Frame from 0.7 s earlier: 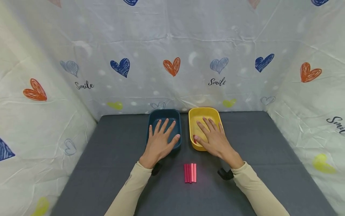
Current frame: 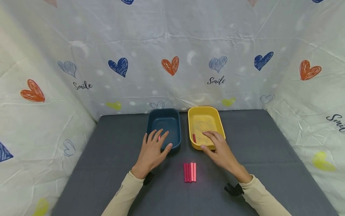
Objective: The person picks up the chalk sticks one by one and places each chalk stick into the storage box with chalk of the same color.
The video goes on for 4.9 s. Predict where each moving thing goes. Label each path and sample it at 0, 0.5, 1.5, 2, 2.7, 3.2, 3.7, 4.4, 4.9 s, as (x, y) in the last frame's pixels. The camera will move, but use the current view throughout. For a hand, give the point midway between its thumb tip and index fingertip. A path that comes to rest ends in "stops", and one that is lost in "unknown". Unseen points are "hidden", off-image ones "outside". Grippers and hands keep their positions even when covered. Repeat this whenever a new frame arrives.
light pink chalk stick: (195, 172) (195, 172) (195, 172) (195, 172) (196, 168) (195, 160) (192, 148) (179, 135) (168, 132)
left hand: (160, 137) (156, 143) (151, 149) stops
right hand: (191, 139) (188, 153) (183, 170) (183, 170) (186, 166) (185, 158) (181, 147) (169, 135) (158, 131)

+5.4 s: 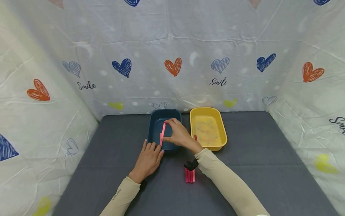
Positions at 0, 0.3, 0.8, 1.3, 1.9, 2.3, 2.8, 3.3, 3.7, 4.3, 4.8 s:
light pink chalk stick: (163, 131) (162, 131) (162, 133) (163, 136) (164, 138) stops
right hand: (154, 129) (152, 130) (151, 132) (152, 135) (153, 137) (153, 137) (151, 131) (154, 130) (161, 132) (171, 140) (176, 151)

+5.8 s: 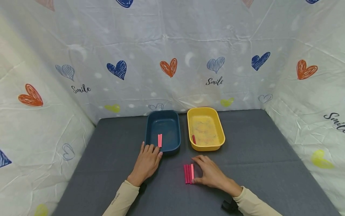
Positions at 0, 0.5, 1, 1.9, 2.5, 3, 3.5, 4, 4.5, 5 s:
light pink chalk stick: (192, 173) (192, 173) (192, 173) (194, 161) (189, 145) (180, 138) (172, 135) (166, 133) (161, 133) (159, 134)
right hand: (181, 167) (181, 171) (181, 171) (183, 159) (178, 144) (170, 138) (162, 134) (156, 132) (151, 131) (149, 132)

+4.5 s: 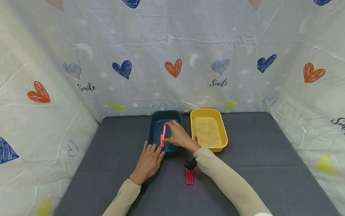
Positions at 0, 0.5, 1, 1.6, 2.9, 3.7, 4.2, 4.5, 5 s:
light pink chalk stick: (164, 133) (162, 134) (160, 135) (160, 137) (155, 140) stops
right hand: (155, 131) (152, 132) (150, 134) (149, 136) (152, 131) (164, 130) (174, 133) (181, 134) (189, 136)

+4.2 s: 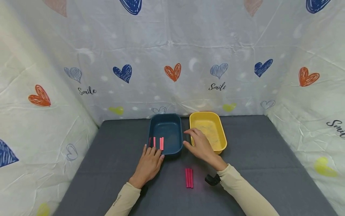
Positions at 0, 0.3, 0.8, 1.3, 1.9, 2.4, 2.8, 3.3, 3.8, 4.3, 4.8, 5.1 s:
left hand: (153, 153) (153, 154) (153, 154) (153, 154) (153, 154) (153, 154) (153, 154) (155, 150) (164, 155) (173, 165) (176, 172) (177, 174)
right hand: (174, 136) (180, 137) (188, 138) (196, 141) (202, 149) (204, 151) stops

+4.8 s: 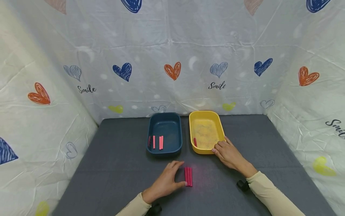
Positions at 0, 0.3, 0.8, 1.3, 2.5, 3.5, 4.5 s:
dark red chalk stick: (186, 176) (186, 176) (186, 176) (186, 176) (183, 156) (191, 139) (200, 132)
left hand: (175, 171) (176, 173) (176, 175) (176, 175) (174, 155) (180, 138) (189, 132)

